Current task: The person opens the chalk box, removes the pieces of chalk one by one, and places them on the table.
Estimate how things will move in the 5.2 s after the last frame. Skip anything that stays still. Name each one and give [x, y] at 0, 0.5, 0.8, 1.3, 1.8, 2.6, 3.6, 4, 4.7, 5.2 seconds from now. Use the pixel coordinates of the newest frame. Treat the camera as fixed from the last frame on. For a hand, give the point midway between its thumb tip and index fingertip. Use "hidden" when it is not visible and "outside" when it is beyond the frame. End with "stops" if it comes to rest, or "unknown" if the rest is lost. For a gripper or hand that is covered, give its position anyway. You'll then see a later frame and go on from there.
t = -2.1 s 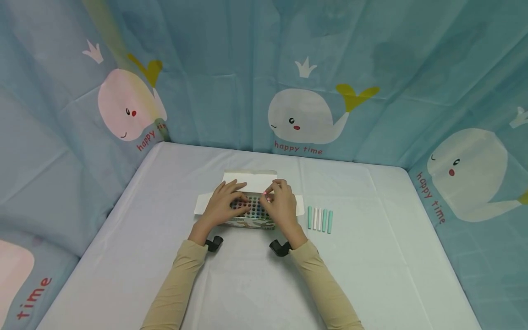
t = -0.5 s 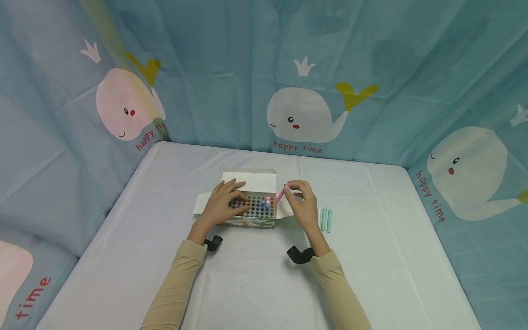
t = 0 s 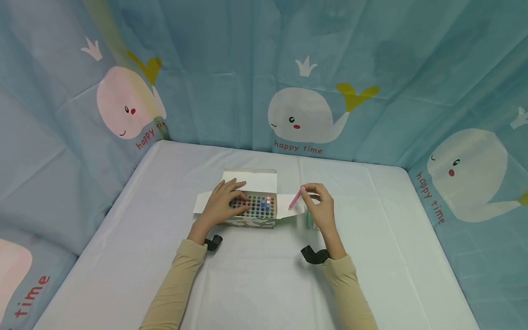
bright pink chalk stick: [296, 198] [309, 203] [321, 203] [332, 212] [338, 221] stops
right hand: [297, 190] [312, 193] [324, 194] [332, 202] [338, 211] [334, 214] [333, 215] [335, 215] [330, 199] [298, 195]

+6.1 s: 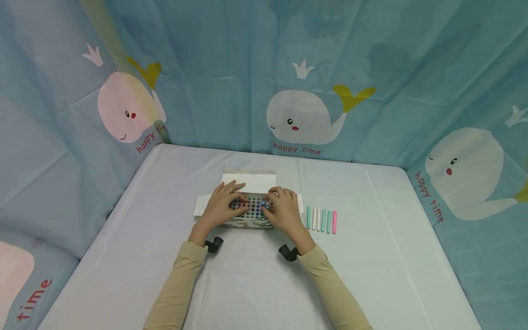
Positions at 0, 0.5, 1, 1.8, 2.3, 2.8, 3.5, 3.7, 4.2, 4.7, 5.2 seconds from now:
blue chalk stick: hidden hidden hidden [267, 196] [273, 196] [287, 200] [318, 201] [323, 203] [340, 216] [342, 224] [341, 224]
right hand: [258, 205] [258, 205] [258, 205] [261, 196] [271, 194] [286, 195] [318, 197] [325, 199] [341, 207] [340, 215] [340, 218]

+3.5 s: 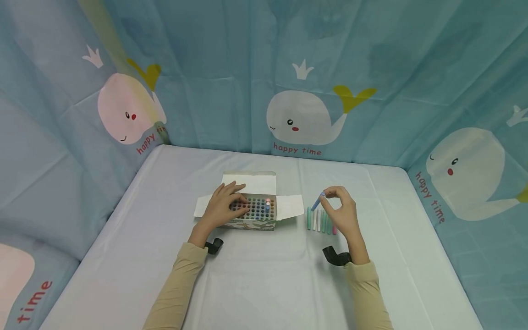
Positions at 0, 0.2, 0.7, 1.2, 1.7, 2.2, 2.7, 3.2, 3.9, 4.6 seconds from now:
blue chalk stick: [318, 202] [323, 204] [340, 217] [342, 225] stops
right hand: [318, 197] [325, 200] [341, 208] [341, 215] [341, 218] [339, 219] [341, 219] [334, 207] [295, 201] [268, 200]

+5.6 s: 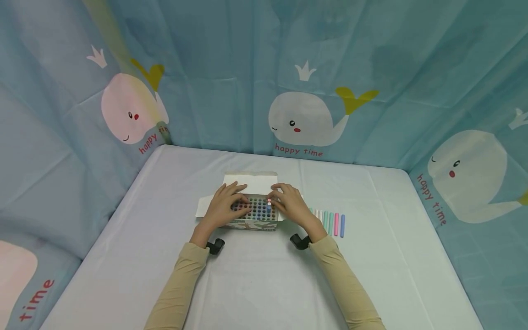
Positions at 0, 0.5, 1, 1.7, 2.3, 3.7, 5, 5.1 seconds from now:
salmon pink chalk stick: [269, 200] [270, 195] [277, 194] [302, 196] [324, 201] [350, 228] stops
right hand: [264, 201] [265, 196] [275, 190] [301, 190] [324, 193] [349, 218] stops

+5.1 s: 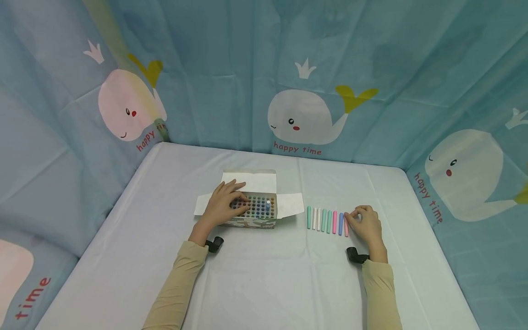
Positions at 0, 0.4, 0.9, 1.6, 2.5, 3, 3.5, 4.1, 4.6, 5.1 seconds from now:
white chalk stick: [268, 202] [268, 202] [268, 202] [268, 202] [268, 202] [268, 201] [270, 198] [280, 194] [300, 196] [319, 199]
right hand: [346, 219] [345, 210] [321, 201] [282, 202] [262, 204] [262, 202] [265, 200] [280, 190] [301, 189] [320, 191]

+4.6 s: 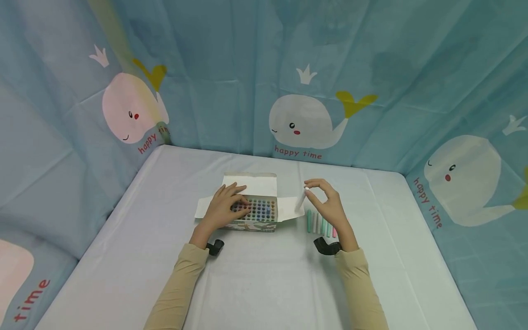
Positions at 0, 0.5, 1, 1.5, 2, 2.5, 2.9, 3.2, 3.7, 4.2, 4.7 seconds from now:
white chalk stick: [301, 199] [320, 202] [335, 211] [348, 221] [352, 229] stops
right hand: [302, 192] [321, 194] [334, 202] [348, 212] [352, 219] [350, 220] [349, 220] [349, 220] [353, 214] [345, 204] [311, 203]

